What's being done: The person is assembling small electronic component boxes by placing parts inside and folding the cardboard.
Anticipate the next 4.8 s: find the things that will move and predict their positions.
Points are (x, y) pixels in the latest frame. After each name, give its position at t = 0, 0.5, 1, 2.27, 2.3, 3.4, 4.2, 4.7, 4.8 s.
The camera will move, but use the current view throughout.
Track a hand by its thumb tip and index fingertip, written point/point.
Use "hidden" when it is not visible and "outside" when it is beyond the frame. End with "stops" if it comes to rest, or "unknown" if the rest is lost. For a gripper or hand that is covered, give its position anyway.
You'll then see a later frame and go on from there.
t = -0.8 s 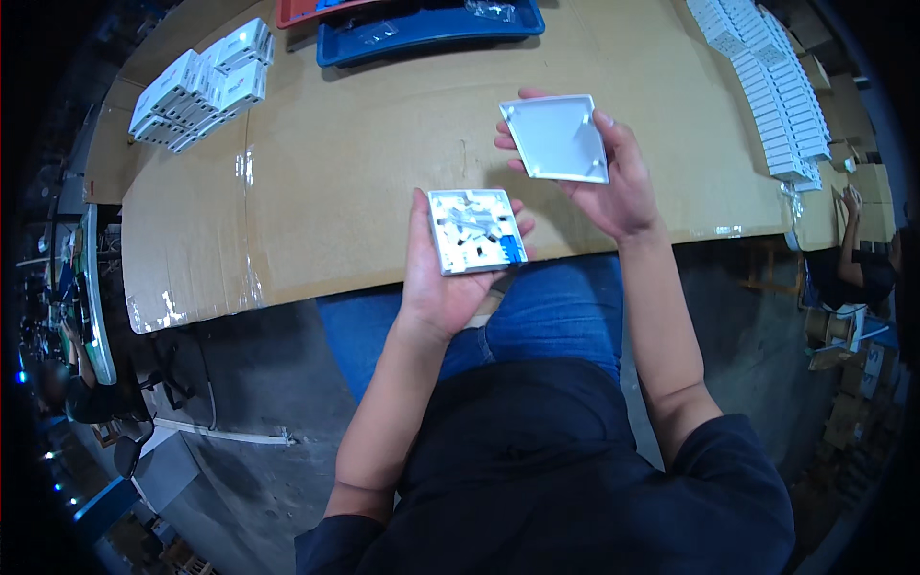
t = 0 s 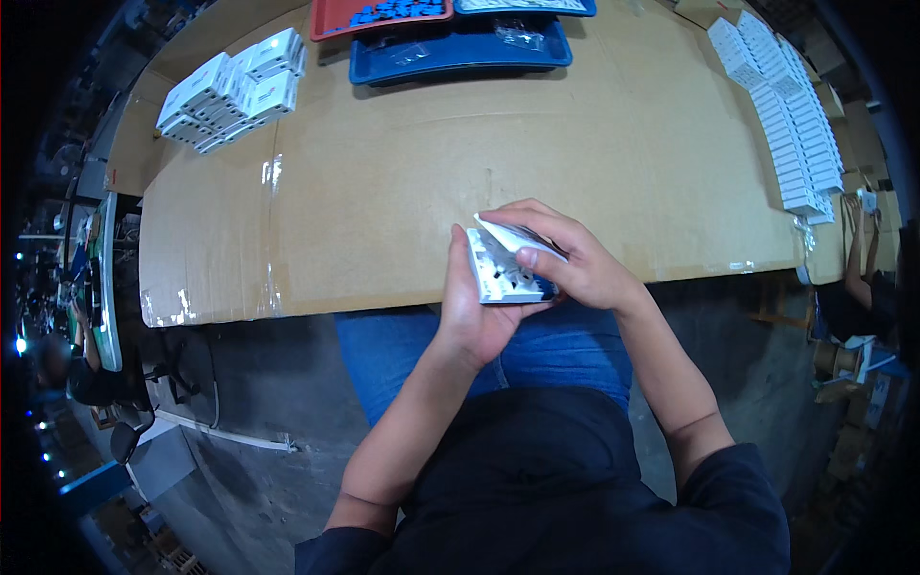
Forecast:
white plastic box base with components: (507, 269) (505, 270) (507, 270) (491, 295) (491, 296) (502, 281) (510, 276) (500, 300) (499, 300)
white plastic box lid: (520, 239) (508, 244) (501, 243) (513, 294) (513, 296) (507, 303) (508, 294) (503, 319) (502, 319)
left hand: (456, 229)/(524, 221) (454, 231)/(520, 226) (458, 226)/(515, 224) (460, 240)/(514, 235) (460, 240)/(514, 236) (501, 308)/(499, 266) (497, 306)/(471, 241) (498, 332)/(484, 281) (496, 333)/(486, 286)
right hand: (516, 258)/(489, 221) (508, 264)/(481, 230) (505, 247)/(481, 232) (516, 349)/(485, 260) (515, 352)/(486, 261) (539, 289)/(523, 254) (510, 299)/(515, 251) (515, 332)/(507, 280) (515, 335)/(506, 282)

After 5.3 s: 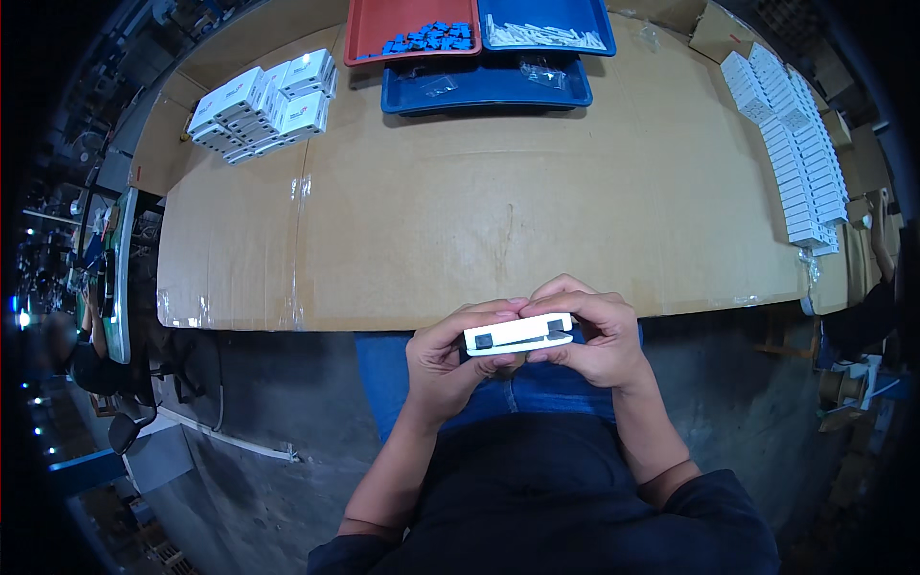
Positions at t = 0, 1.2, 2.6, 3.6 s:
white plastic box base with components: (517, 331) (516, 330) (509, 316) (580, 297)
white plastic box lid: (519, 348) (518, 347) (509, 339) (580, 307)
left hand: (513, 362)/(507, 316) (517, 363)/(507, 313) (502, 342)/(491, 309) (582, 343)/(566, 295)
right hand: (530, 364)/(524, 312) (531, 354)/(523, 311) (531, 340)/(528, 304) (582, 308)/(611, 251)

